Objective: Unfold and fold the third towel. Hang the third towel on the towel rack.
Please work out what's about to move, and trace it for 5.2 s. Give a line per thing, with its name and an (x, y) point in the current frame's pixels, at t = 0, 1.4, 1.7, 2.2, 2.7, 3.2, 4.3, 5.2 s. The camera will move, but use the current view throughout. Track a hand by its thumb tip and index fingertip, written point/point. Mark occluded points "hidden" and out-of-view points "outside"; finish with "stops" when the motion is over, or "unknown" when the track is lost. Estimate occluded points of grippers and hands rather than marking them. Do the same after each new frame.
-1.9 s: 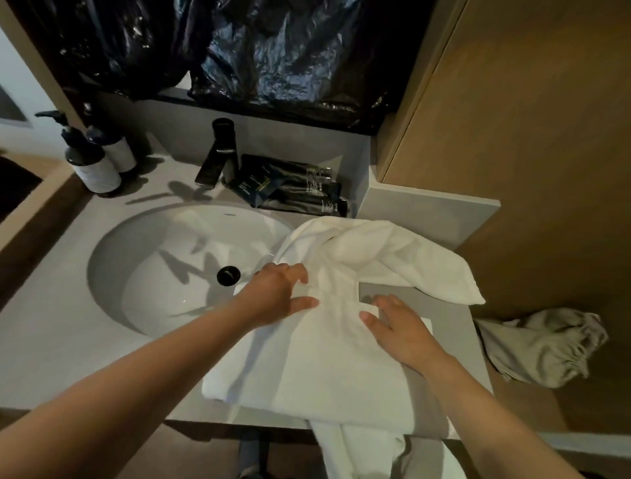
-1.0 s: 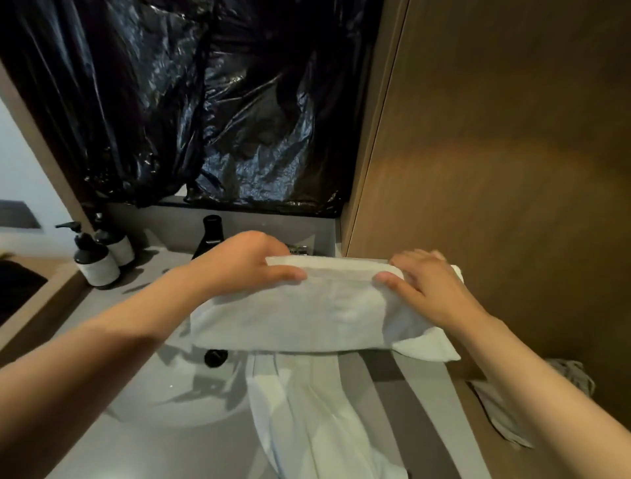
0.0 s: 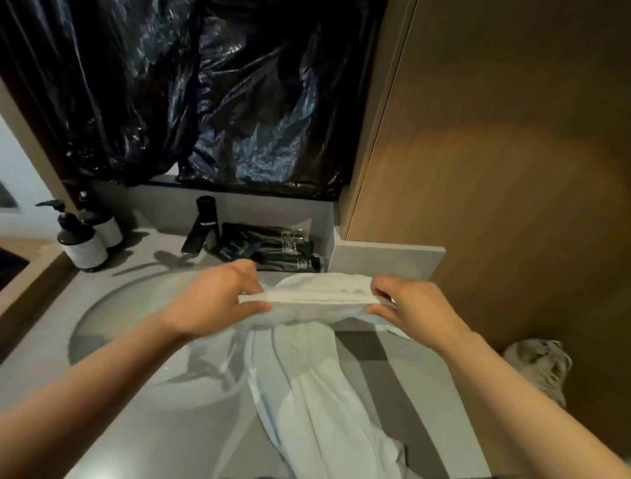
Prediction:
white terry hand towel: (314, 299) (297, 364) (309, 359) (417, 391) outside hidden outside outside
left hand: (274, 304)/(263, 306) (343, 313)/(343, 293) (350, 313)/(337, 300) (491, 312)/(460, 309) outside unknown
right hand: (365, 308)/(381, 301) (358, 389)/(360, 407) (378, 383)/(368, 384) (568, 441)/(542, 414) unknown

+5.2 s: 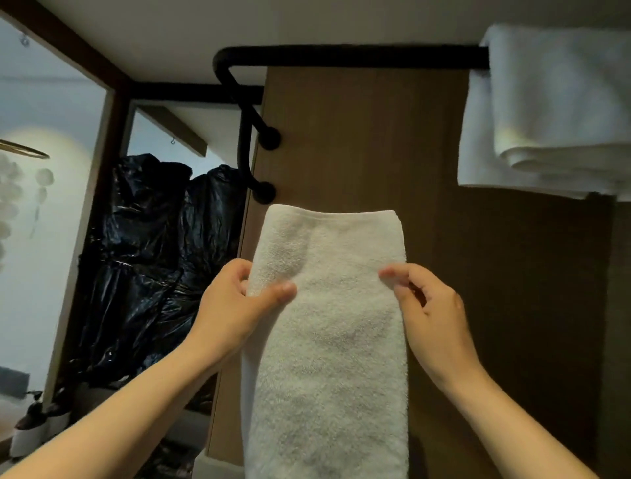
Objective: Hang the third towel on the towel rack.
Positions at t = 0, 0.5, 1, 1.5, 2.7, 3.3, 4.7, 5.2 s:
white terry hand towel: (328, 360) (361, 228) (390, 154) (378, 170) (373, 161) (391, 133) (394, 106) (397, 102)
left hand: (298, 285)/(269, 272) (324, 157)/(320, 130) (365, 52)/(352, 32) (363, 27)/(339, 57) (340, 53)/(336, 77) (352, 17)/(342, 24) (347, 52)/(340, 69) (353, 26)/(330, 43)
right hand: (395, 285)/(376, 272) (398, 158)/(415, 103) (430, 63)/(455, 3) (424, 46)/(446, 55) (453, 60)/(469, 71) (458, 19)/(460, 35) (461, 55)/(462, 72) (466, 39)/(480, 53)

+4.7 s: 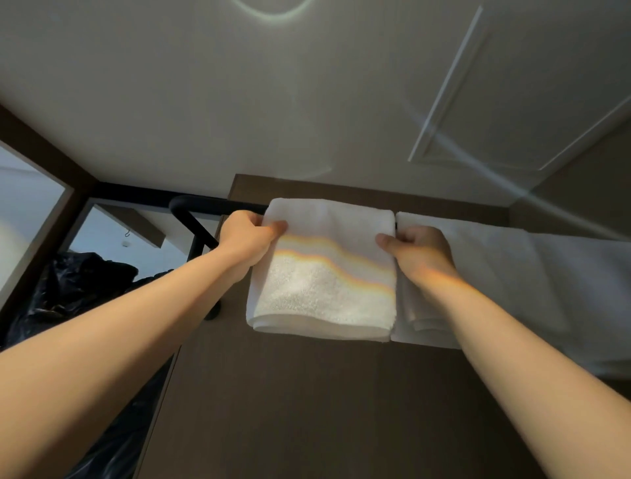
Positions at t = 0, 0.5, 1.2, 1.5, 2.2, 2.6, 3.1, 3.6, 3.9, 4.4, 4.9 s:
left hand: (286, 220)/(280, 231) (293, 199)/(275, 204) (301, 243)/(310, 262) (306, 266)/(302, 279) (293, 287)/(280, 295) (290, 289)/(276, 302) (281, 283)/(271, 294) (282, 291)/(273, 298) (279, 292)/(273, 302) (288, 261)/(277, 278) (291, 264)/(281, 270)
right hand: (378, 235)/(379, 247) (383, 217)/(395, 226) (375, 275)/(391, 288) (371, 286)/(372, 295) (369, 292)/(372, 300) (367, 294)/(365, 297) (372, 302)/(391, 301) (343, 243)/(357, 221) (310, 261)/(325, 222) (326, 259)/(331, 259) (313, 223)/(337, 212)

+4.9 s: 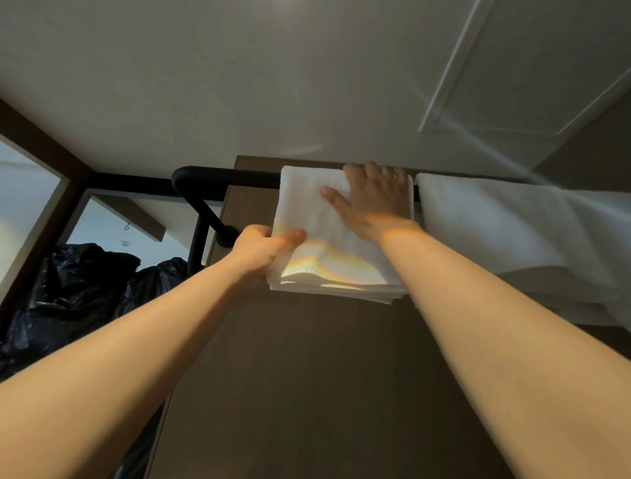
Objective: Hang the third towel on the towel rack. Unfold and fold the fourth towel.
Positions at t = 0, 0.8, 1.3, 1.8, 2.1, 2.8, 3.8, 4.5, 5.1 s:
white terry hand towel: (341, 229) (357, 230) (358, 231) hidden hidden hidden hidden hidden hidden
left hand: (306, 232)/(295, 240) (316, 247)/(307, 255) (311, 435)/(295, 409) outside unknown
right hand: (327, 189)/(351, 179) (358, 241)/(379, 197) (369, 418)/(376, 381) outside unknown

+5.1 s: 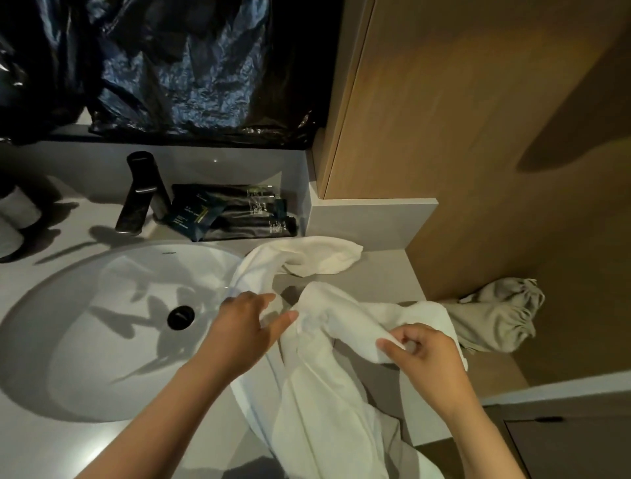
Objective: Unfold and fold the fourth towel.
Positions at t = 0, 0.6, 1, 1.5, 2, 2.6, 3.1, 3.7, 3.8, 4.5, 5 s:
white towel: (330, 336) (351, 357) (350, 352) (368, 300) (364, 363) (345, 378) (416, 358) (405, 384) (423, 377) (421, 384) (447, 374)
left hand: (296, 310)/(274, 292) (332, 334)/(310, 311) (334, 320)/(315, 297) (334, 275)/(320, 249) (324, 338)/(319, 334) (303, 343)/(298, 348) (355, 256)/(346, 263) (383, 298)/(368, 297) (352, 291)/(345, 295) (402, 255)/(390, 259) (312, 277)/(316, 285)
right hand: (378, 341)/(387, 347) (398, 336)/(418, 311) (378, 327)/(379, 337) (415, 308)/(417, 315) (372, 317)/(365, 311) (352, 329)/(371, 334) (464, 273)/(478, 280) (425, 296)/(433, 320) (467, 269)/(473, 298) (405, 291)/(400, 262) (486, 239)/(470, 260)

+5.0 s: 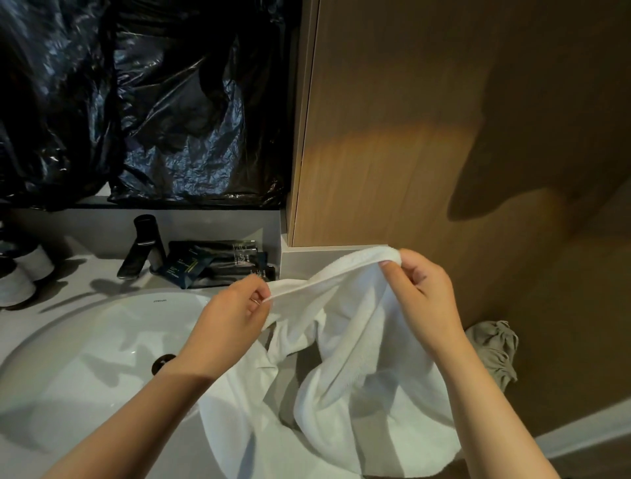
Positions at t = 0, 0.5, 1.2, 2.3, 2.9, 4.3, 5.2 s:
white towel: (360, 360) (340, 368) (331, 369) (331, 385) (327, 362) (333, 366) (320, 367)
left hand: (268, 299)/(269, 303) (273, 289)/(270, 291) (255, 298)/(261, 300) (318, 326)/(321, 329) (270, 273)/(272, 277) (290, 276)/(293, 271) (267, 286)/(268, 293)
right hand: (384, 260)/(375, 276) (355, 315)/(363, 291) (358, 342)/(378, 364) (333, 333)/(324, 331) (379, 324)/(390, 337) (399, 290)/(384, 280) (373, 312)/(368, 315)

